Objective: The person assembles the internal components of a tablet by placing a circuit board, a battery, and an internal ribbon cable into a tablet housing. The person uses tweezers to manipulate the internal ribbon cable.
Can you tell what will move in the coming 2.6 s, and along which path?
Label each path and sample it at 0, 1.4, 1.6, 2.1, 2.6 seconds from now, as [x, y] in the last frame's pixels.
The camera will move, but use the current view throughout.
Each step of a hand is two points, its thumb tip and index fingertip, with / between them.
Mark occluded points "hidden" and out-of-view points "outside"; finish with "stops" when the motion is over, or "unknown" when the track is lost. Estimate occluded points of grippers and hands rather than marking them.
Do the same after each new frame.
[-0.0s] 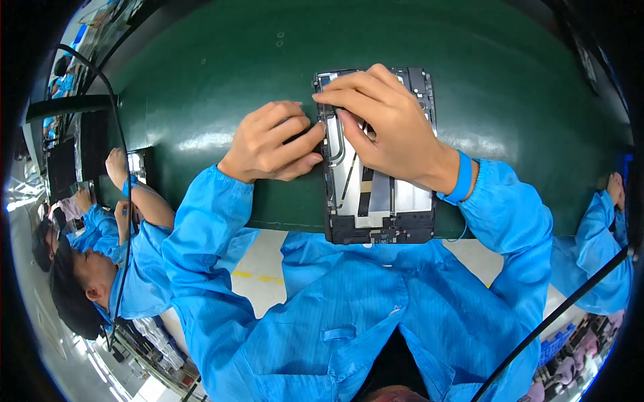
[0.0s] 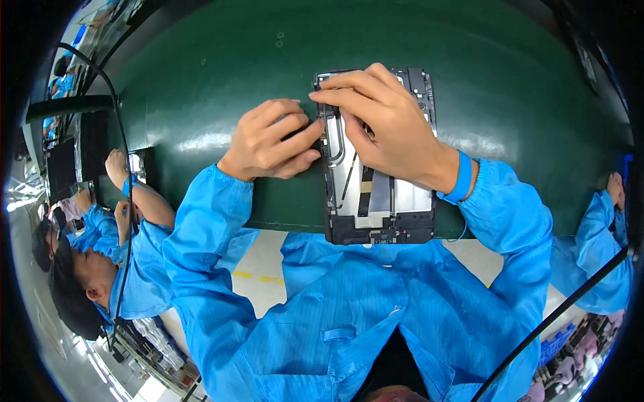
right hand: [349, 116]/[328, 102] [344, 105]/[333, 102] [342, 104]/[336, 101] [346, 108]/[337, 97] [347, 105]/[337, 96]

